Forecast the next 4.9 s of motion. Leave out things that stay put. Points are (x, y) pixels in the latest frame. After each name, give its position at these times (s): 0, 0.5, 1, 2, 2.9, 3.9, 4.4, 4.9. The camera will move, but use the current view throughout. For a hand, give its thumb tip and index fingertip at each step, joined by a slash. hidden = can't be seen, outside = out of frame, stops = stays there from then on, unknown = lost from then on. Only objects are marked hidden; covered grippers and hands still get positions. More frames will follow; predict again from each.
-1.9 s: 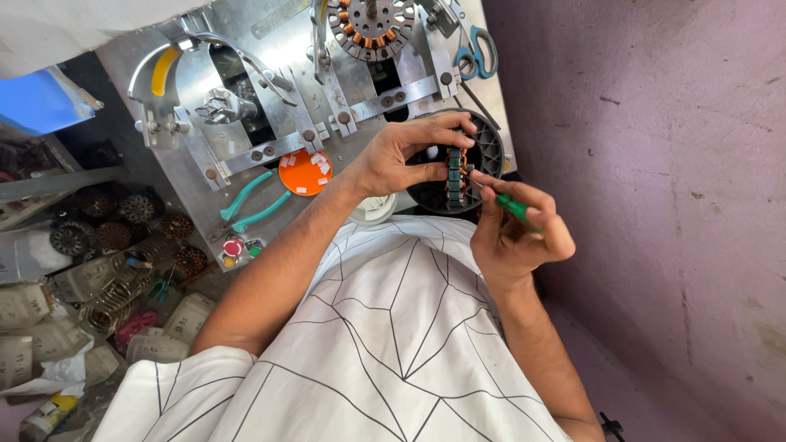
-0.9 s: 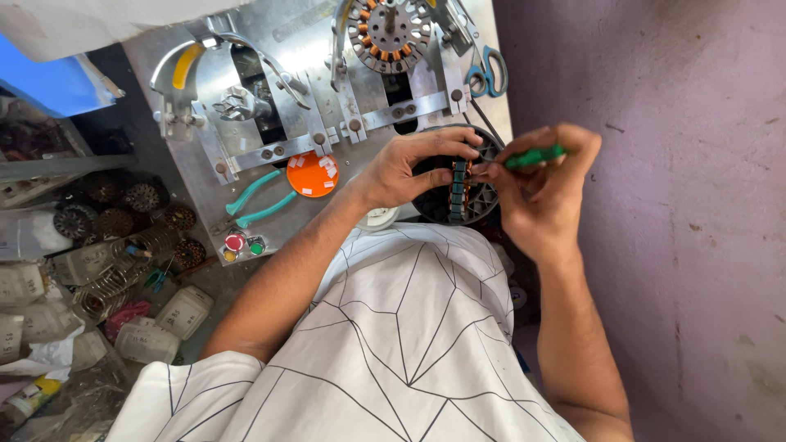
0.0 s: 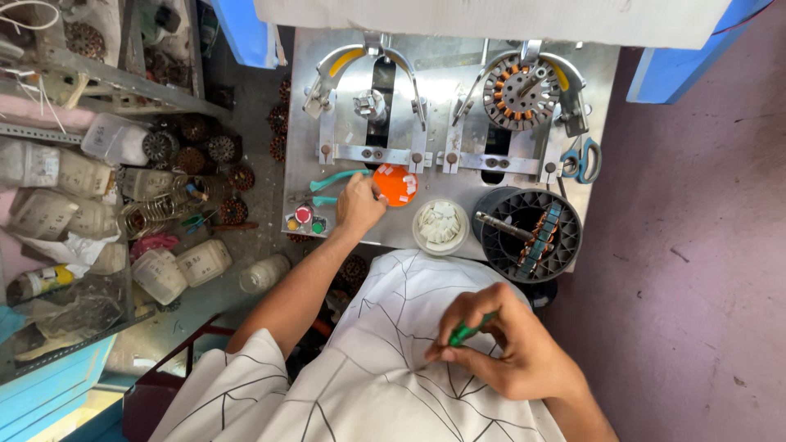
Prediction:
green-handled screwdriver: (459, 335) (557, 285) (575, 296) (584, 301) (579, 290) (589, 300) (577, 295) (608, 281)
teal copper-wound stator with shaft: (539, 241) (539, 241) (539, 241) (540, 267) (543, 267) (543, 268) (546, 266) (552, 264)
small white insulation piece: hidden (442, 190) (542, 269) (566, 264) hidden (560, 265) hidden hidden
left hand: (385, 200)/(376, 196) (435, 196)/(434, 176) (536, 266)/(539, 259) (541, 265)/(570, 246) (544, 260)/(572, 245) (541, 261)/(569, 247) (543, 260)/(571, 245) (544, 262)/(575, 244)
right hand: (448, 353)/(475, 324) (546, 260)/(541, 245) (547, 271)/(557, 269) (567, 270)/(575, 268) (559, 273)/(570, 261) (561, 273)/(569, 274) (555, 271)/(567, 268) (565, 269)/(571, 258)

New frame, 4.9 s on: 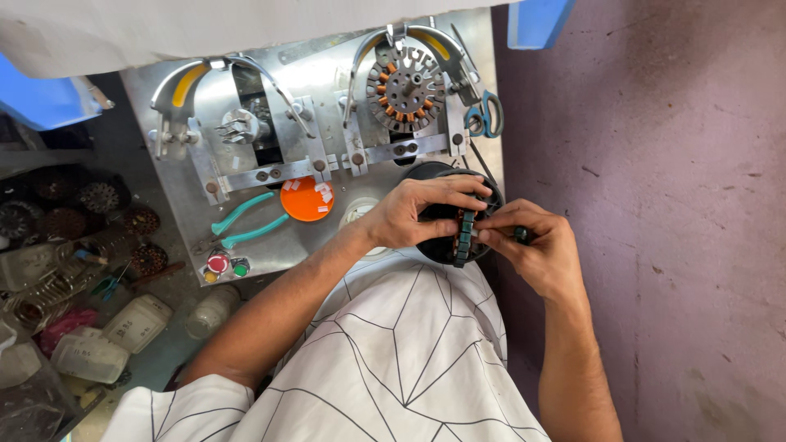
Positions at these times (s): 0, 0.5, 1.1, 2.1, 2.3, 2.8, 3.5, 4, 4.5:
green-handled screwdriver: (519, 235) (512, 223) (540, 226) (508, 230) (534, 228) (483, 233) (470, 222) (470, 235) (452, 265)
teal copper-wound stator with shaft: (465, 233) (450, 235) (455, 232) (490, 239) (488, 240) (310, 300) stops
left hand: (458, 234)/(480, 209) (457, 237)/(476, 208) (455, 275)/(477, 179) (452, 229)/(477, 199) (454, 226)/(476, 200) (400, 185)/(393, 174) (275, 184)/(270, 183) (299, 191)/(294, 187) (351, 224)/(350, 217)
right hand: (479, 234)/(481, 222) (471, 233)/(478, 224) (551, 217)/(578, 199) (488, 230)/(539, 213) (510, 220)/(579, 210) (467, 226)/(511, 210) (448, 219)/(492, 193) (450, 232)/(493, 197) (430, 252)/(421, 237)

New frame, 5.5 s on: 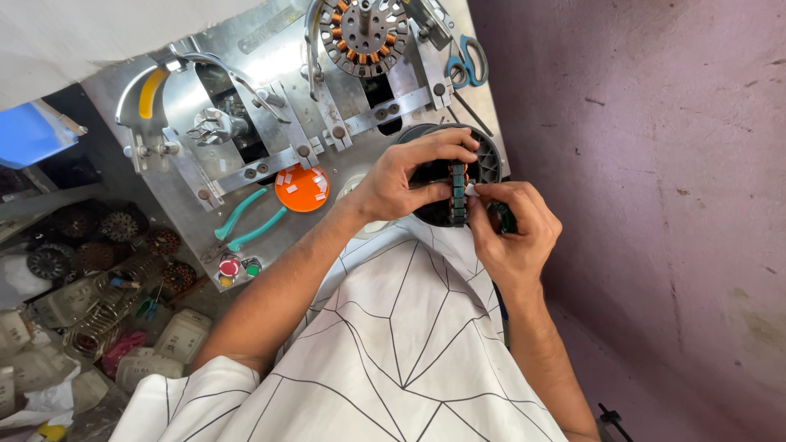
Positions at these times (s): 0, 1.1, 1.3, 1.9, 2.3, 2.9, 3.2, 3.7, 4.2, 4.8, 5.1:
green-handled screwdriver: (501, 216) (495, 195) (507, 186) (498, 194) (540, 183) (501, 228) (503, 183) (517, 157) (389, 339) (509, 206) (495, 235)
teal copper-wound stator with shaft: (458, 190) (445, 192) (438, 196) (424, 203) (423, 201) (450, 195) (452, 193) (450, 195) (449, 179) stops
left hand: (451, 195)/(471, 160) (448, 190)/(465, 164) (447, 198)/(463, 162) (441, 197)/(459, 163) (457, 229)/(463, 134) (443, 194)/(462, 157) (443, 194)/(463, 157) (450, 185)/(467, 156) (293, 182)/(286, 177) (363, 191)/(358, 181) (444, 211)/(444, 203)
right hand: (479, 195)/(482, 188) (470, 197)/(474, 186) (467, 191)/(468, 176) (465, 190)/(471, 175) (559, 177)/(585, 165) (480, 209)/(527, 235) (487, 188)/(531, 159) (492, 173)/(541, 126) (395, 348)/(409, 302) (479, 193)/(463, 183) (456, 214)/(462, 207)

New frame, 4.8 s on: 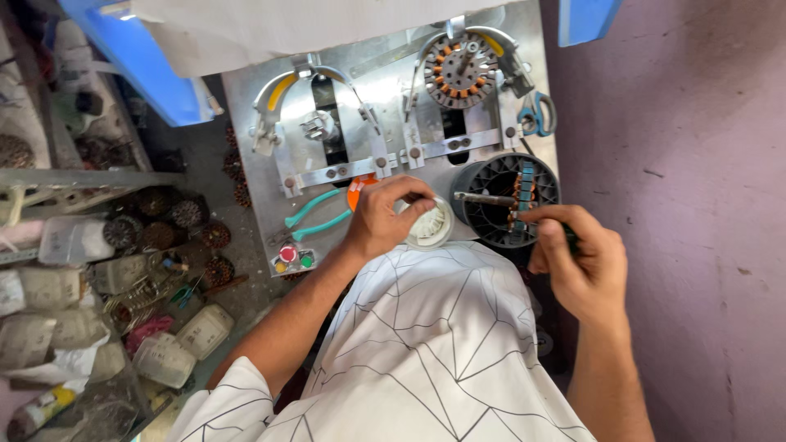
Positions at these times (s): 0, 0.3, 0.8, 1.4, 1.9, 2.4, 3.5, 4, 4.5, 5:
green-handled screwdriver: (567, 238) (553, 260) (561, 253) (548, 244) (551, 222) (562, 219) (587, 213) (577, 239) (581, 232) (554, 220)
teal copper-wound stator with shaft: (523, 200) (523, 200) (523, 200) (516, 213) stops
small white insulation piece: hidden (515, 234) (527, 220) (524, 214) hidden hidden hidden hidden hidden hidden
left hand: (428, 205)/(426, 195) (507, 231)/(510, 222) (498, 212)/(507, 192) (505, 224)/(526, 193) (505, 211)/(528, 190) (507, 212)/(530, 188) (505, 253)/(534, 164) (500, 235)/(538, 185) (492, 223)/(535, 187) (498, 218)/(530, 183)
right hand: (541, 221)/(526, 211) (518, 236)/(527, 229) (535, 226)/(540, 218) (527, 221)/(535, 216) (528, 220)/(531, 206) (531, 219)/(531, 206) (600, 204)/(630, 181) (557, 233)/(628, 228) (536, 227)/(548, 216) (515, 227)/(523, 222)

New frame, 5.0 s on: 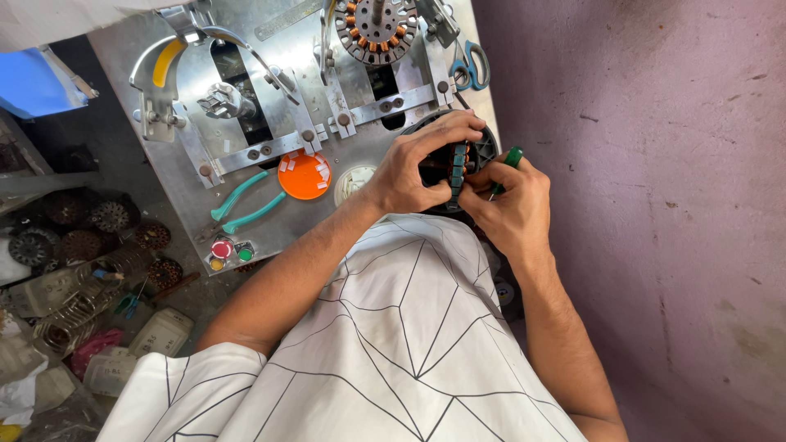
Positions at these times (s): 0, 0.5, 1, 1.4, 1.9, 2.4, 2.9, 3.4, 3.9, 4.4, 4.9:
green-handled screwdriver: (504, 173) (505, 175) (538, 189) (506, 215) (526, 171) (529, 179) (526, 276) (510, 178) (509, 185) (500, 201) (518, 199)
teal copper-wound stator with shaft: (458, 169) (459, 173) (460, 166) (458, 176) (456, 177) (461, 154) stops
small white insulation piece: hidden hidden hidden hidden hidden hidden hidden hidden (331, 148) (455, 188) (485, 171)
left hand: (446, 179)/(473, 137) (447, 183)/(479, 135) (448, 172)/(476, 128) (450, 184)/(476, 144) (449, 180)/(473, 145) (416, 149)/(410, 133) (300, 163)/(293, 158) (295, 158)/(291, 155) (327, 154)/(322, 151) (445, 193)/(446, 180) (452, 164)/(458, 133)
right hand: (465, 186)/(473, 179) (466, 182)/(474, 173) (515, 178)/(533, 167) (486, 196)/(530, 222) (500, 168)/(558, 157) (504, 168)/(533, 151) (509, 233)/(515, 188) (492, 172)/(497, 134) (477, 166)/(457, 151) (460, 196)/(467, 183) (492, 173)/(496, 169)

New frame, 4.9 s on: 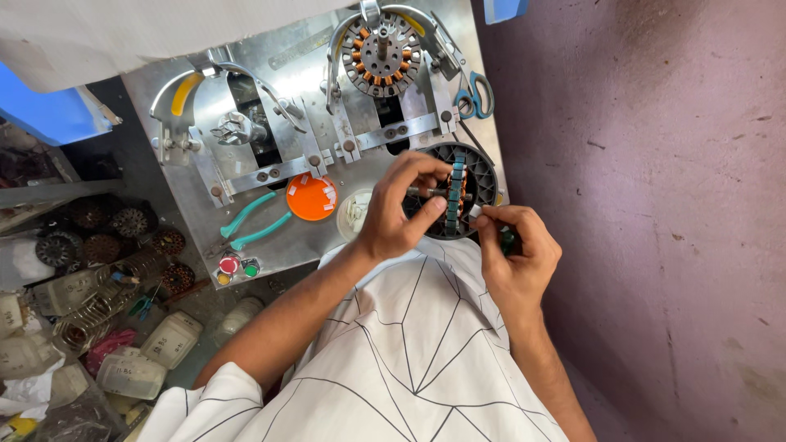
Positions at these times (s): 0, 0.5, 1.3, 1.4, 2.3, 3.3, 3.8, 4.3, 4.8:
green-handled screwdriver: (507, 241) (494, 240) (512, 219) (512, 215) (541, 205) (498, 224) (527, 203) (576, 221) (525, 227)
teal copper-wound stator with shaft: (456, 195) (457, 210) (455, 211) (454, 213) (452, 204) (457, 214) (462, 217) (457, 196) (457, 196)
left hand: (443, 203)/(449, 175) (451, 215)/(468, 184) (448, 212)/(468, 181) (446, 215)/(468, 181) (456, 252)/(471, 156) (449, 217)/(471, 189) (454, 210)/(476, 188) (351, 182)/(343, 180) (301, 195)/(300, 190)
right hand: (483, 213)/(486, 211) (473, 214)/(477, 209) (471, 217)/(470, 203) (470, 213)/(472, 202) (555, 202)/(575, 196) (481, 220)/(519, 214) (506, 202)/(558, 179) (542, 212)/(604, 220) (504, 222)/(558, 215)

